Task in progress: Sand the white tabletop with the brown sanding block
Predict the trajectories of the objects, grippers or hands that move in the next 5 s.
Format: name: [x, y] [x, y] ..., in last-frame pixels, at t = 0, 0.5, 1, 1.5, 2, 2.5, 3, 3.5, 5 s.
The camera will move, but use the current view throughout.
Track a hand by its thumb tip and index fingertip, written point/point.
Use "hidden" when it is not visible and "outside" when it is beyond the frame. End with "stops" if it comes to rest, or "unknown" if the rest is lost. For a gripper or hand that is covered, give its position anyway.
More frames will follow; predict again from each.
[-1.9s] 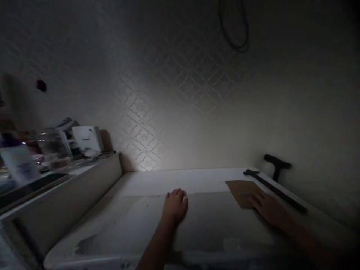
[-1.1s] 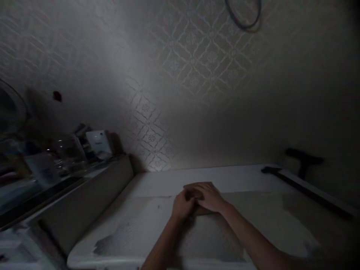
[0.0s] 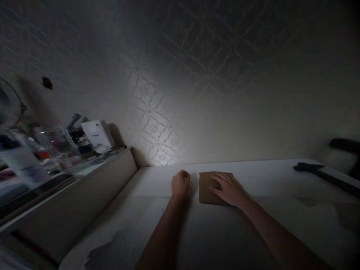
left hand: [188, 177]/[189, 177] [175, 177]/[174, 173] [207, 189]/[208, 189] [198, 179]/[198, 181] [177, 180]/[175, 180] [207, 190]/[212, 188] unknown

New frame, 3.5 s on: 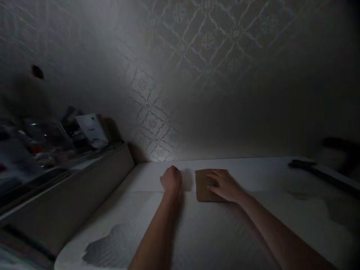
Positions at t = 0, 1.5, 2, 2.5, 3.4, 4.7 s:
left hand: [179, 173]/[178, 173] [206, 184]/[209, 186] [207, 183]/[207, 186] [199, 175]/[199, 177] [176, 172]/[175, 170] [169, 176]/[169, 177]

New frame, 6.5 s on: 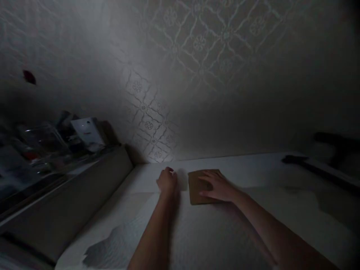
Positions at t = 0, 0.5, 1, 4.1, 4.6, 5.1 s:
brown sanding block: [206, 187] [206, 187] [206, 187] [122, 197] stops
black claw hammer: [321, 173] [321, 173] [321, 173] hidden [150, 187] [151, 185]
left hand: [175, 174]/[173, 172] [205, 187]/[208, 187] [186, 173]/[185, 174] [142, 196]/[143, 189] [140, 197]/[141, 191] [140, 198]/[143, 192]

